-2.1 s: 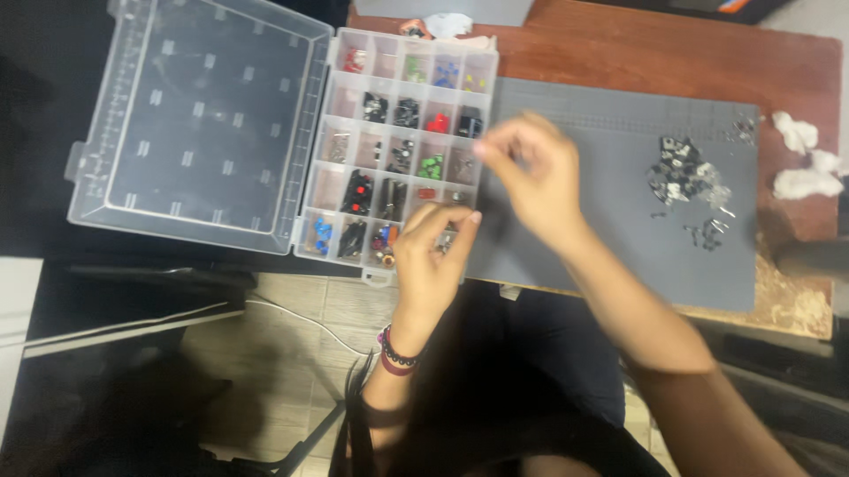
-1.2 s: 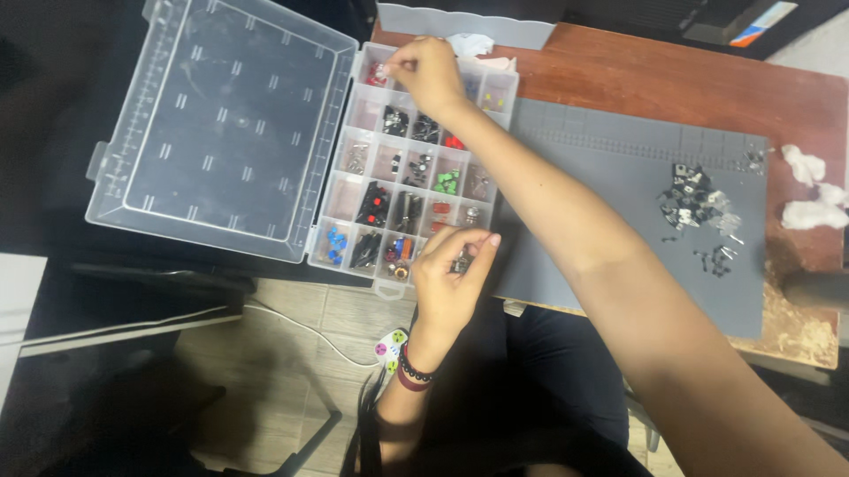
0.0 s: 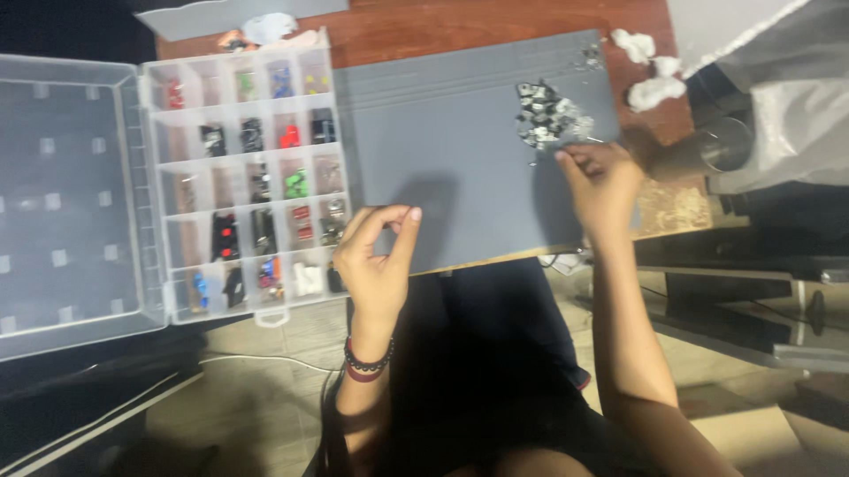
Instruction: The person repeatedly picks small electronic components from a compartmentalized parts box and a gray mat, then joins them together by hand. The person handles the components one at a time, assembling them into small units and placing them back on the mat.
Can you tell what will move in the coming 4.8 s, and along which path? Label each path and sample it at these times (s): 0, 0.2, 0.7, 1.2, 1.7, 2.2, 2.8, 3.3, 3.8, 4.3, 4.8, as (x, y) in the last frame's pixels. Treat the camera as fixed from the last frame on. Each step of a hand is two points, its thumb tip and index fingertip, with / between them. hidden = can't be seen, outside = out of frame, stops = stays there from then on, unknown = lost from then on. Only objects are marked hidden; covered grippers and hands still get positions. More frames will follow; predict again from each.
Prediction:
small green LED: hidden hidden (566, 142) (444, 198) (445, 201) (431, 199) (423, 196) (410, 203) (411, 202) (385, 199) (413, 201)
left hand: (417, 211)/(414, 213) (447, 203)/(444, 205) (446, 201)/(443, 198) (440, 196)/(439, 194) (439, 201)/(440, 193) (432, 206)/(435, 205) (424, 204)/(423, 200) (407, 206)/(401, 189) (409, 206)/(405, 196) (381, 201)/(391, 193) (407, 205)/(408, 199)
right hand: (561, 156)/(567, 150) (550, 149)/(559, 146) (567, 148)/(568, 145) (442, 206)/(439, 197) (452, 198)/(450, 191) (436, 195)/(429, 192) (428, 194)/(420, 190) (440, 178)/(430, 173) (414, 208)/(400, 208) (412, 222)/(398, 225) (413, 205)/(406, 189)

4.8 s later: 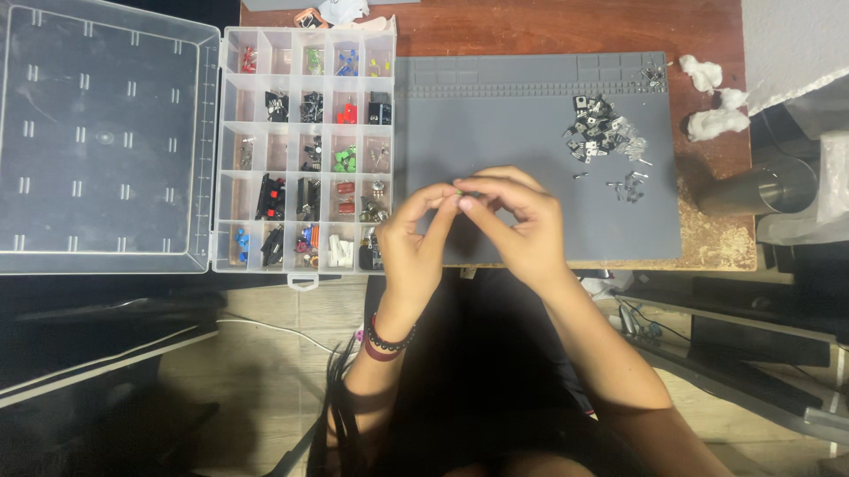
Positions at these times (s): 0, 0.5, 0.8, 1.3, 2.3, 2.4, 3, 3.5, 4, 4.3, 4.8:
small green LED: (462, 195) (470, 194) (474, 195) (470, 157) (300, 26) (296, 30) hidden hidden hidden hidden hidden
tiny dark component with metal leads: (580, 175) (580, 175) (580, 175) (580, 175) (580, 175) (580, 175) hidden hidden (579, 180) (531, 188) (486, 205)
left hand: (455, 198)/(458, 192) (468, 201)/(466, 192) (471, 203)/(471, 191) (446, 211)/(448, 202) (391, 217)/(397, 215) (390, 218)/(396, 215) (423, 219)/(427, 215) (457, 191)/(461, 185) (491, 191)/(493, 186) (506, 203)/(507, 179) (480, 203)/(483, 193)
right hand: (461, 198)/(458, 182) (474, 187)/(468, 182) (483, 184)/(476, 192) (473, 155)/(466, 158) (305, 20)/(304, 26) (298, 33)/(303, 45) (319, 25)/(316, 23) (636, 168)/(647, 155) (583, 180)/(580, 176) (536, 188)/(531, 185) (493, 194)/(494, 180)

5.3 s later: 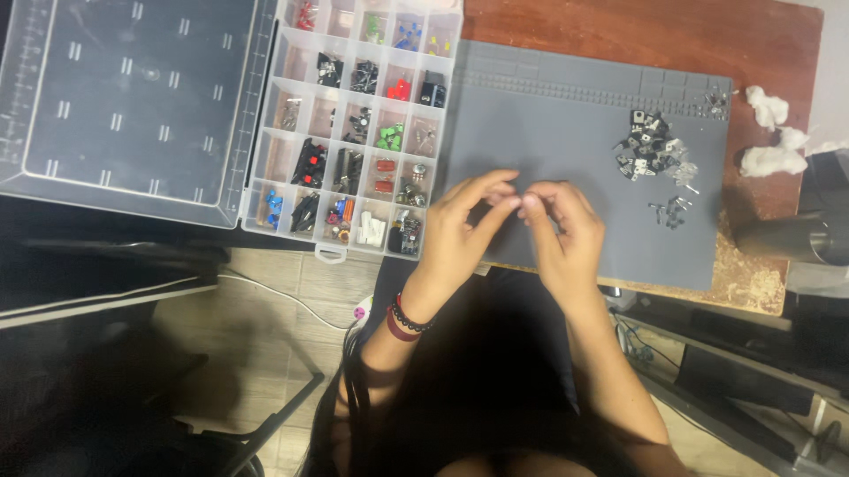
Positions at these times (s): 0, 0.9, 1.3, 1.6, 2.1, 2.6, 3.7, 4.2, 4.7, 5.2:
tiny dark component with metal leads: (521, 200) (483, 192) (341, 124) (289, 107) hidden hidden hidden hidden hidden hidden
tiny dark component with metal leads: hidden hidden hidden hidden hidden hidden (669, 201) (521, 205) (493, 207) (519, 207)
left hand: (517, 198)/(517, 178) (476, 191)/(483, 209) (502, 222)/(495, 234) (487, 227)/(482, 235) (489, 214)/(472, 237) (535, 207)/(537, 203) (540, 215)/(542, 213) (519, 203)/(516, 198) (491, 201)/(492, 200) (514, 215)/(517, 202)
right hand: (530, 194)/(523, 194) (486, 188)/(484, 183) (342, 127)/(339, 120) (289, 107)/(286, 105) (410, 91)/(412, 85) (713, 216)/(725, 204) (669, 197)/(670, 200) (523, 210)/(522, 204) (497, 209)/(493, 202) (528, 203)/(523, 212)

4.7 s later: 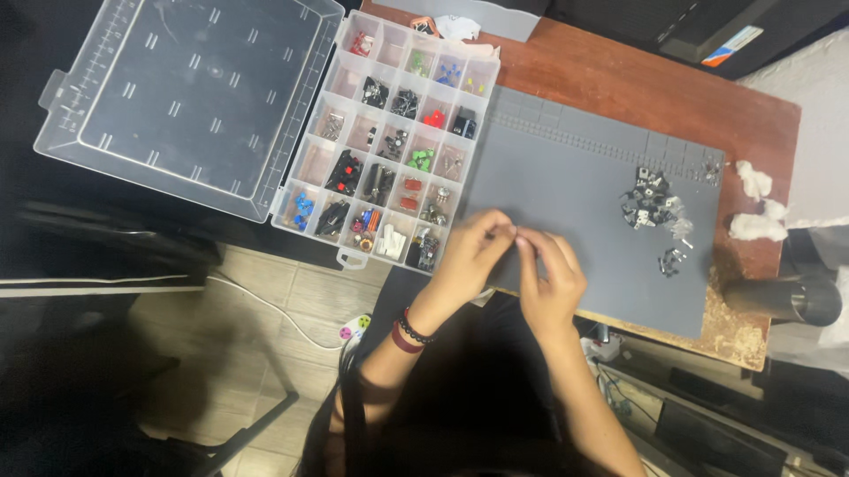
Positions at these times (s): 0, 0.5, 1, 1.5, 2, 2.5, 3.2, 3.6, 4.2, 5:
tiny dark component with metal leads: (516, 233) (542, 236) (537, 237) (537, 232) (535, 231) (548, 234) (476, 150) (333, 117) hidden hidden
left hand: (515, 228)/(514, 228) (538, 243)/(541, 231) (530, 246)/(536, 239) (532, 229)/(533, 234) (533, 224)/(532, 224) (543, 235)/(553, 229) (512, 229)/(512, 228) (498, 243)/(497, 248) (526, 249)/(530, 252) (580, 253)/(583, 255)
right hand: (521, 236)/(519, 228) (550, 234)/(543, 242) (544, 235)/(537, 247) (540, 235)/(539, 230) (541, 236)/(552, 220) (554, 234)/(544, 240) (475, 148)/(481, 148) (341, 117)/(336, 121) (628, 174)/(629, 171) (659, 268)/(666, 263)

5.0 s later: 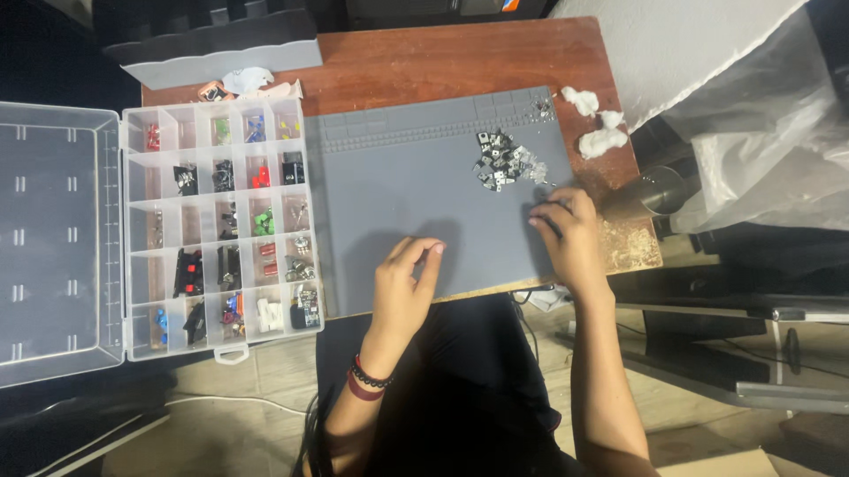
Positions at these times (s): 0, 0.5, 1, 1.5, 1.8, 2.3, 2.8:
tiny dark component with metal leads: (532, 217) (473, 229) (415, 234) (395, 236) (404, 232) (396, 235) (383, 241)
left hand: (438, 249)/(444, 248) (446, 247)/(446, 230) (411, 240)/(415, 232) (386, 234)/(398, 253) (401, 238)/(397, 225) (393, 240)/(398, 232) (378, 251)/(378, 243)
right hand: (532, 220)/(534, 213) (477, 227)/(477, 215) (417, 234)/(423, 233) (397, 241)/(391, 232) (412, 230)/(407, 230) (399, 239)/(397, 228) (389, 233)/(387, 244)

